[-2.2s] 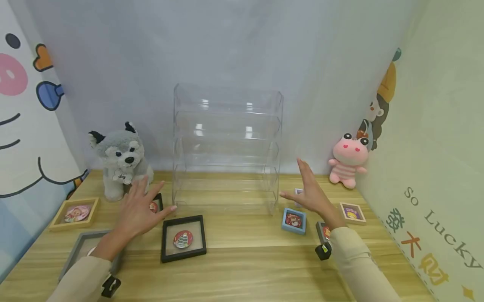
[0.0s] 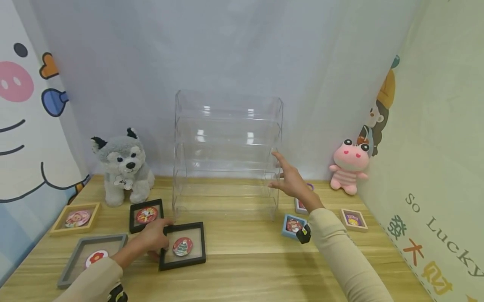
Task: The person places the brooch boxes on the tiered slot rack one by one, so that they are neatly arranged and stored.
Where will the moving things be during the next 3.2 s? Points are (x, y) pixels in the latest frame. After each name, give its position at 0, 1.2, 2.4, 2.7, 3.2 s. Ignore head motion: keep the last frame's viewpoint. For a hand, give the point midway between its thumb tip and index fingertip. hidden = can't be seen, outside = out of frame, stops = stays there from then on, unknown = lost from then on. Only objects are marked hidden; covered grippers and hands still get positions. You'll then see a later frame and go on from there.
black brooch box with Christmas tree badge: (182, 246) (195, 188) (208, 111) stops
left hand: (171, 230) (185, 172) (198, 101) stops

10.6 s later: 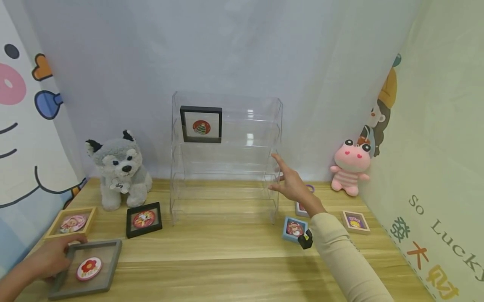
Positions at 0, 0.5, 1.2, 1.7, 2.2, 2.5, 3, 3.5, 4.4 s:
gray brooch box with red flower badge: (87, 269) (88, 263) (121, 233) (159, 203) (192, 173) (209, 158) (238, 134) (251, 116) (258, 118)
left hand: (84, 246) (82, 241) (113, 212) (151, 184) (180, 157) (196, 143) (221, 121) (235, 107) (244, 107)

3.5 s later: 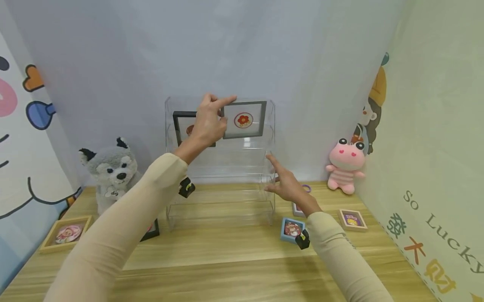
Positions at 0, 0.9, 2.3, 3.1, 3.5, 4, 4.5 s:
gray brooch box with red flower badge: (244, 119) (250, 120) (252, 132) stops
left hand: (227, 110) (237, 111) (237, 122) (241, 112) (217, 122) (169, 153) (144, 184)

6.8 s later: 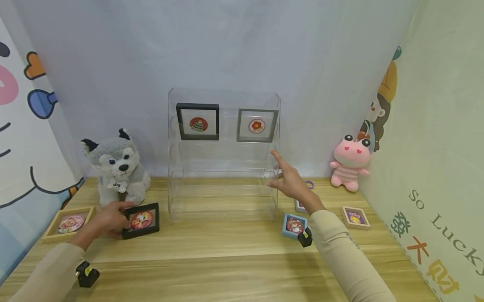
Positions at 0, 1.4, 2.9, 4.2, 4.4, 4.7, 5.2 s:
small black brooch box with red-orange badge: (141, 221) (138, 207) (174, 165) (199, 140) (200, 141) (200, 145) (201, 150)
left hand: (136, 211) (136, 199) (169, 156) (193, 132) (194, 133) (194, 137) (195, 141)

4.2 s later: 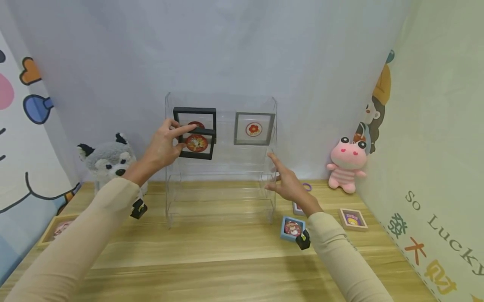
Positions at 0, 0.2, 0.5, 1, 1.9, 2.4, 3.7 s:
small black brooch box with red-orange badge: (196, 143) (197, 145) (198, 149) (198, 154) (196, 156) stops
left hand: (190, 136) (192, 137) (191, 140) (192, 145) (189, 145) (189, 145) (100, 181)

